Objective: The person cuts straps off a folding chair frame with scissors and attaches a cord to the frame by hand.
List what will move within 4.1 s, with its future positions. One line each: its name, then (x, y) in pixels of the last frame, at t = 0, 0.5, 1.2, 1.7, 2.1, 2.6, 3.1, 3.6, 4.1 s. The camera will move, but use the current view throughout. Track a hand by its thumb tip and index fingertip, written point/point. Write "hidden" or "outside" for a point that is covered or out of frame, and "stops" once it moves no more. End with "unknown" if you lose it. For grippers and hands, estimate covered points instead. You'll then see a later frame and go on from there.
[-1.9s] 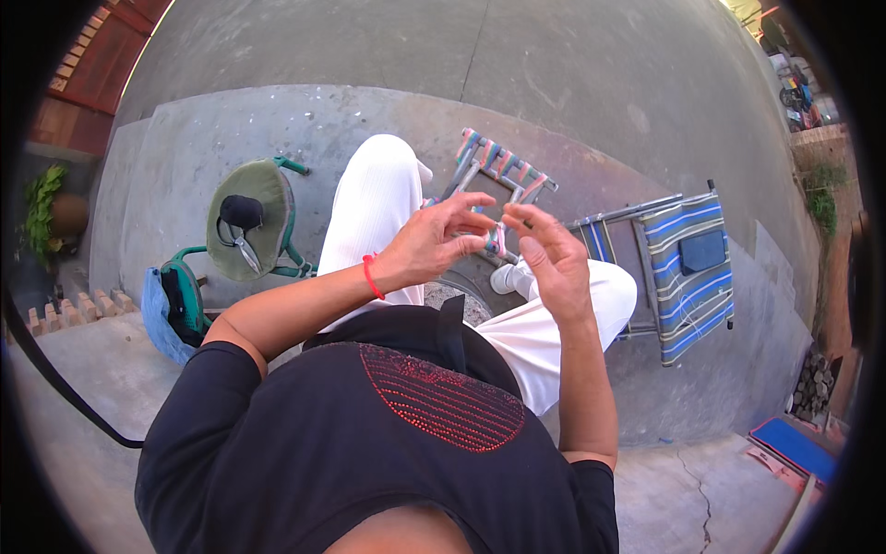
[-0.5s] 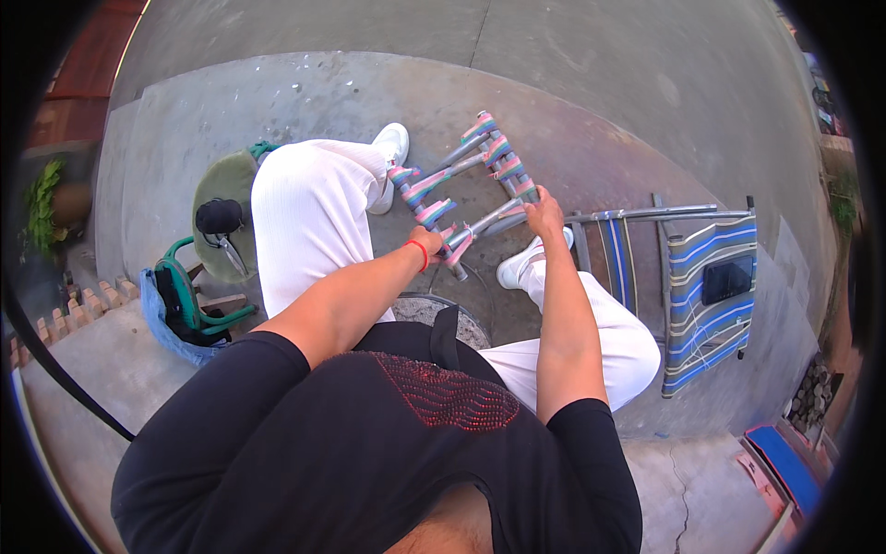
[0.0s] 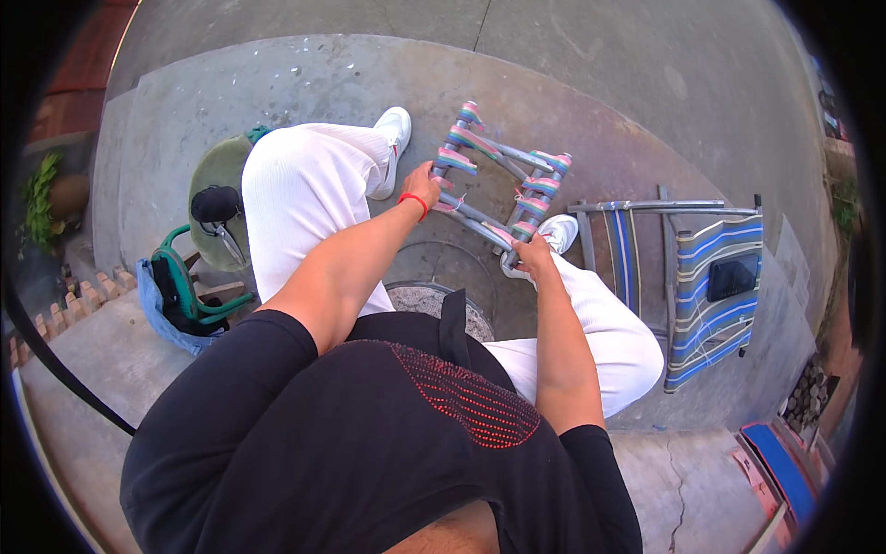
left hand: (435, 177)/(432, 163) (457, 183)/(456, 167) (453, 178)/(449, 166) (431, 190)/(432, 183) (428, 192)/(424, 184) (451, 217)/(450, 214) (449, 223)/(446, 220) (442, 237)/(439, 227) (459, 222)/(451, 214)
right hand: (511, 241)/(518, 233) (516, 240)/(525, 233) (515, 237)/(526, 229) (503, 232)/(518, 234) (497, 231)/(514, 236) (503, 229)/(508, 225) (503, 229)/(508, 229) (510, 212)/(508, 211) (463, 218)/(462, 221)

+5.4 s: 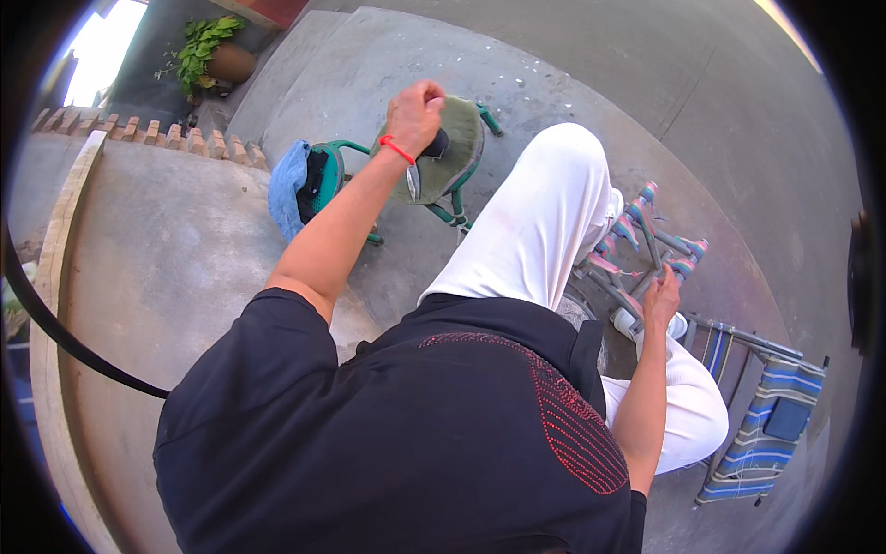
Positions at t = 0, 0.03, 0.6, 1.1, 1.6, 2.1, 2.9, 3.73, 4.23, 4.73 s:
black scissors: (414, 172) (414, 172) (404, 151) (394, 85) (712, 314) (714, 296) (618, 299) stops
left hand: (444, 107)/(443, 104) (418, 118)/(415, 117) (411, 173)/(401, 178) (378, 111)/(393, 117) (698, 289)/(692, 297) (603, 258)/(603, 255) (614, 242)/(612, 250) (613, 249)/(610, 241) stops
right hand: (656, 277)/(662, 263) (658, 272)/(665, 257) (658, 275)/(663, 261) (703, 230)/(715, 206) (726, 351)/(744, 321) (696, 297)/(695, 313) (609, 309)/(622, 327) (611, 299)/(610, 327) (616, 293)/(607, 326) (617, 294)/(609, 330)

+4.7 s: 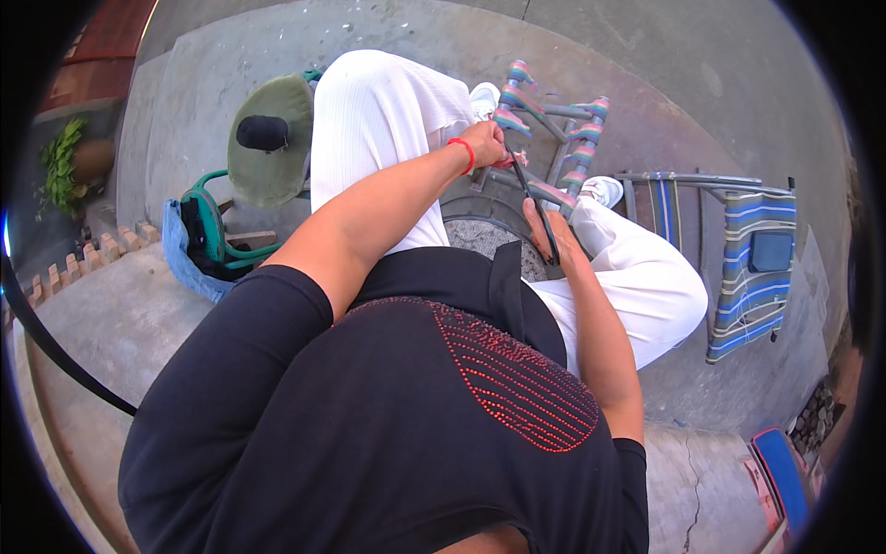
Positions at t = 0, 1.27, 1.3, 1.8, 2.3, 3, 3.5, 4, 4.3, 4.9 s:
small folding stool frame with pink and blue straps: (545, 137) (523, 139) (521, 139) (537, 143) (541, 138) stops
black scissors: (534, 204) (610, 186) (611, 182) (629, 196) (622, 178) (589, 229) stops
left hand: (504, 156)/(498, 145) (527, 178)/(515, 184) (530, 178)/(518, 185) (550, 181)/(548, 187) (578, 181)/(581, 193) (573, 166)/(570, 178) (578, 174)/(572, 182) stops
right hand: (527, 199)/(537, 235) (602, 182)/(585, 209) (603, 183)/(589, 208) (620, 191)/(603, 213) (593, 187)/(599, 187) (580, 220)/(577, 250) (580, 221)/(579, 258) (582, 220)/(583, 256) (585, 217)/(585, 255) (578, 220)/(581, 254)

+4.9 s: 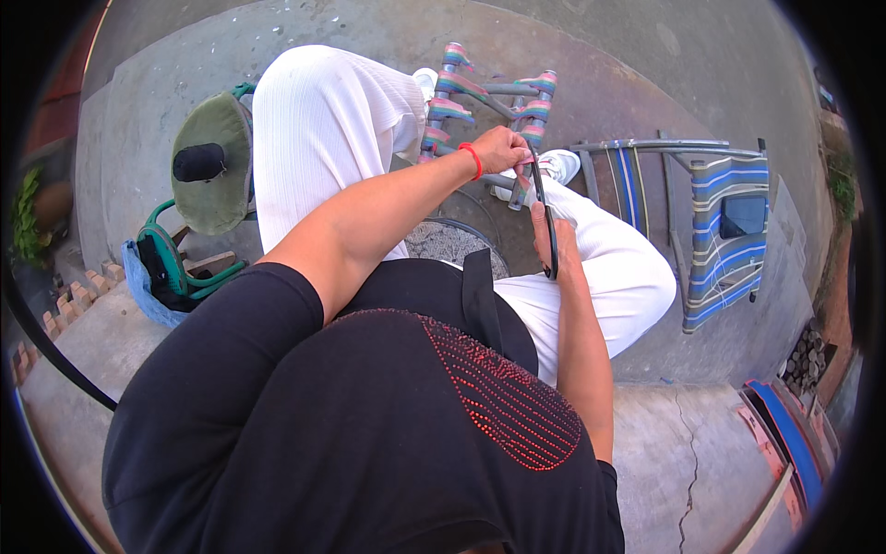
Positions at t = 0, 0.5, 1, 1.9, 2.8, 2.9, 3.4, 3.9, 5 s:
black scissors: (545, 209) (570, 190) (580, 173) (591, 177) (587, 182) (586, 181) (577, 170) (576, 172) (480, 162)
left hand: (528, 155)/(522, 165) (533, 156)/(534, 163) (542, 166)/(539, 168) (484, 161)/(477, 166) (480, 134)/(481, 129) (488, 128)/(490, 123) (454, 100)/(454, 97) (450, 105)/(449, 101) (459, 97)/(452, 96)
right hand: (532, 203)/(539, 236) (550, 186)/(551, 203) (545, 178)/(551, 179) (564, 174)/(566, 181) (563, 180)/(565, 185) (560, 179)/(564, 186) (554, 172)/(557, 179) (552, 171)/(556, 180) (471, 156)/(465, 186)

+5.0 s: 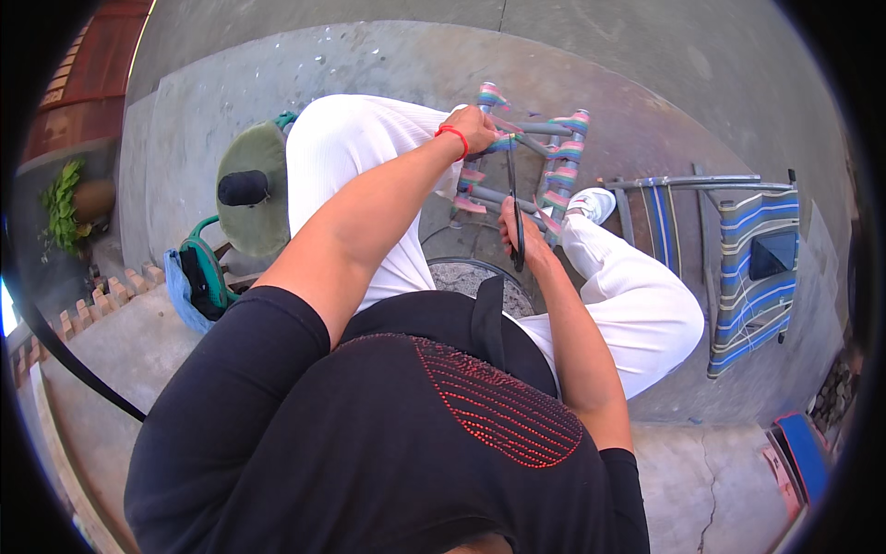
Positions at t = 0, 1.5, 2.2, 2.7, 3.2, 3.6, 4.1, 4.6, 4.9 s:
black scissors: (515, 202) (517, 191) (513, 192) (555, 188) (558, 191) (533, 197) (535, 186) stops
left hand: (495, 136)/(489, 135) (501, 142)/(495, 140) (498, 142)/(496, 140) (493, 127)/(497, 126) (506, 119)/(505, 119) (519, 114)/(510, 119) (522, 131)/(517, 132) stops
right hand: (505, 197)/(500, 226) (513, 184)/(508, 220) (510, 187)/(508, 226) (555, 174)/(536, 206) (554, 179)/(540, 211) (525, 191)/(513, 218) (530, 181)/(513, 212) stops

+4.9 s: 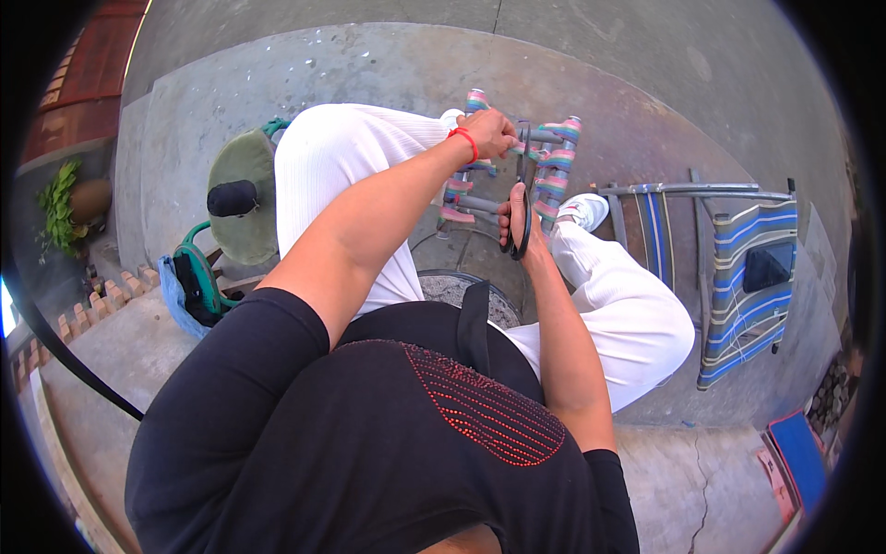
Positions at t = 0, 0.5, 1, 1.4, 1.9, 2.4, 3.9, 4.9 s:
black scissors: (523, 188) (526, 188) (564, 190) (606, 192) (542, 183) (524, 171) (518, 156) (520, 157)
left hand: (512, 141)/(508, 144) (512, 138)/(509, 142) (477, 92)/(487, 88) (482, 105)/(481, 97) (496, 95)/(498, 93) (502, 87)/(500, 95) (513, 109)/(509, 107) (516, 109)/(512, 110)
right hand: (520, 183)/(499, 216) (525, 181)/(510, 222) (569, 178)/(539, 201) (610, 186)/(576, 201) (534, 176)/(519, 203) (520, 166)/(502, 197) (512, 151)/(499, 180) (516, 153)/(504, 192)

